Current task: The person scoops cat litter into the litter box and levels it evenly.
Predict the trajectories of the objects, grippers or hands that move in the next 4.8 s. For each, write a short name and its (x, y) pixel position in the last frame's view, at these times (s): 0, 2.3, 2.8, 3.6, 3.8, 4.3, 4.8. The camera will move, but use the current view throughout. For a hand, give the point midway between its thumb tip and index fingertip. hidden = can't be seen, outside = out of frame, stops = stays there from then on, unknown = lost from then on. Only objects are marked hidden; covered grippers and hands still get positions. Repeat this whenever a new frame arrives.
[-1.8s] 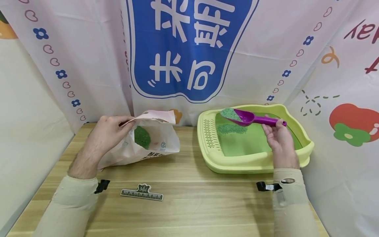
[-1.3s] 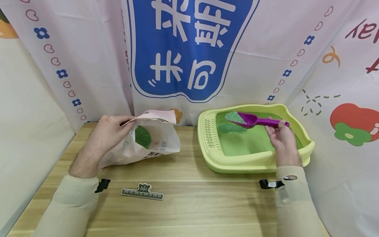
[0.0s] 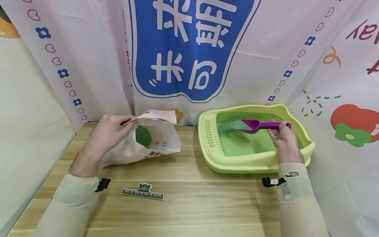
purple plastic scoop: (258, 126) hidden hidden (261, 120) (256, 119) (246, 116) (235, 116)

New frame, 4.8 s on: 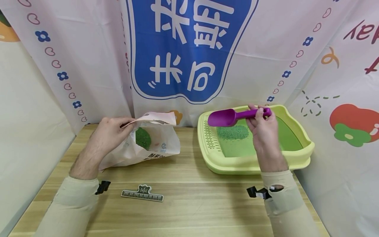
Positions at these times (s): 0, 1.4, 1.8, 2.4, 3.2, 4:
purple plastic scoop: (234, 117) (197, 128) (189, 130) (178, 136) (175, 142) (167, 144)
left hand: (132, 124) (132, 124) (132, 123) (133, 124) (140, 131) (141, 131)
right hand: (253, 106) (217, 113) (206, 116) (192, 122) (179, 131) (172, 134)

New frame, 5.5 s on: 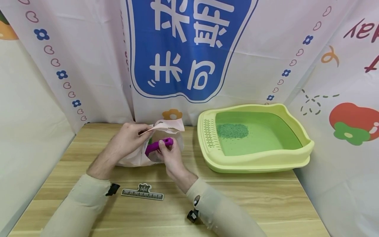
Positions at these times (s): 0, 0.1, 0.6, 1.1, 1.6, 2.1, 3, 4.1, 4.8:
purple plastic scoop: (154, 147) (154, 147) (154, 147) (153, 148) (152, 148) (151, 148) (155, 146) (164, 140) (173, 138)
left hand: (149, 132) (149, 133) (149, 131) (148, 132) (146, 130) (143, 130) (140, 130) (138, 127) (137, 127)
right hand: (156, 141) (156, 141) (157, 140) (158, 139) (159, 139) (161, 139) (170, 137) (184, 133) (192, 129)

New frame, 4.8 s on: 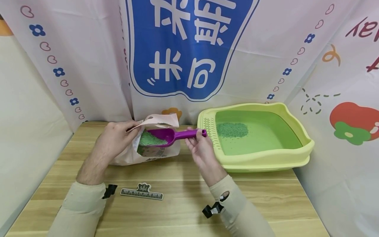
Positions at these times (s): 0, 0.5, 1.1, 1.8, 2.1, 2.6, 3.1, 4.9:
purple plastic scoop: (172, 137) (178, 136) (186, 136) (199, 132) (207, 129) (216, 126) (225, 122) (254, 121)
right hand: (192, 128) (199, 126) (206, 125) (221, 122) (229, 120) (239, 119) (247, 118) (276, 118)

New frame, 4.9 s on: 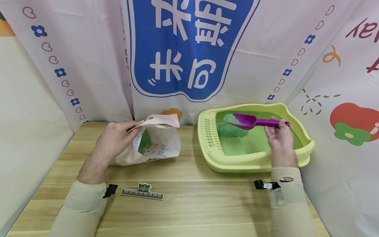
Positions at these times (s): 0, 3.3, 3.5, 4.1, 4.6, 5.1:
purple plastic scoop: (254, 121) (270, 127) (267, 126) (257, 124) (255, 124) (254, 129)
right hand: (276, 118) (290, 116) unknown

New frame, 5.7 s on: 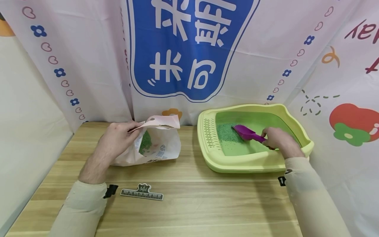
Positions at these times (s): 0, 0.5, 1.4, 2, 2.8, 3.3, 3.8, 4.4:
purple plastic scoop: (250, 135) (255, 127) (252, 127) (250, 133) (250, 133) (247, 134) (245, 136) (241, 140)
right hand: (257, 141) (264, 128) (260, 129) (252, 139) (251, 140) (250, 139) (249, 140) (246, 142)

